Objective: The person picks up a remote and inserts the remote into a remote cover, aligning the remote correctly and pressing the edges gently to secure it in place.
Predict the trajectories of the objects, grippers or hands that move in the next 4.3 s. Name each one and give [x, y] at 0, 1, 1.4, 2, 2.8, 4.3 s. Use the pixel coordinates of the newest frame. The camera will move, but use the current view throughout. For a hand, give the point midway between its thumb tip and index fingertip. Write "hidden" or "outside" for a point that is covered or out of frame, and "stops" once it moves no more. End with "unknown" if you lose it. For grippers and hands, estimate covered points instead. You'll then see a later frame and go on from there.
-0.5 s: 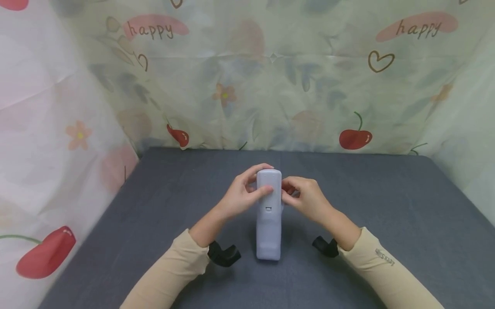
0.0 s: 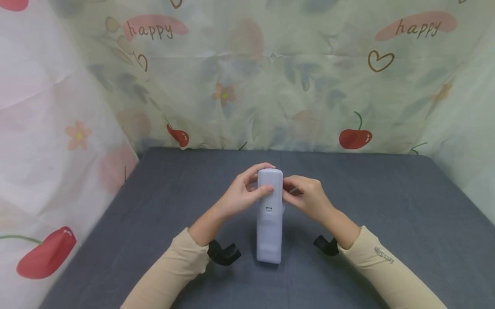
white remote control: [270, 215] [271, 215] [276, 214] [275, 207] [277, 205] [282, 216]
translucent silicone remote cover: [270, 217] [272, 217] [276, 215] [275, 208] [277, 206] [281, 218]
left hand: [273, 176] [279, 175] [284, 175] [281, 169] [276, 165] [266, 183]
right hand: [278, 188] [285, 175] [291, 166] [291, 169] [282, 171] [280, 183]

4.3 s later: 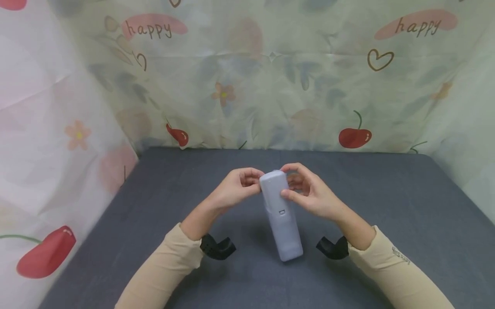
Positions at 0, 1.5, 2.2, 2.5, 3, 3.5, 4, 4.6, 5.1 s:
white remote control: [282, 215] [289, 213] [280, 212] [278, 207] [273, 197] [269, 197] [273, 204] [271, 208] [272, 211]
translucent silicone remote cover: [281, 217] [288, 214] [280, 213] [278, 208] [273, 199] [269, 198] [273, 206] [271, 210] [272, 212]
left hand: [265, 183] [267, 182] [263, 173] [264, 175] [264, 172] [263, 165] [265, 165] [268, 172] [271, 176]
right hand: [280, 182] [286, 181] [282, 180] [281, 179] [278, 172] [276, 166] [278, 167] [277, 167] [278, 171]

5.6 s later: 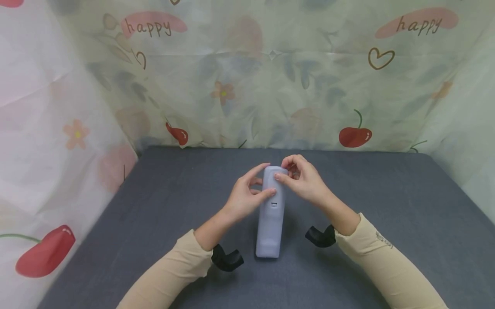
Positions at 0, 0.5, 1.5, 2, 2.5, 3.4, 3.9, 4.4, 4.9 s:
white remote control: [271, 211] [273, 207] [273, 211] [273, 209] [274, 202] [279, 189] [272, 187] stops
translucent silicone remote cover: [271, 213] [273, 208] [273, 213] [273, 211] [274, 204] [279, 191] [272, 189] stops
left hand: [271, 175] [268, 171] [267, 173] [263, 168] [265, 173] [262, 174] [267, 184] [268, 184] [268, 191]
right hand: [278, 172] [279, 163] [274, 174] [272, 172] [274, 181] [281, 173] [277, 194] [282, 180] [279, 188]

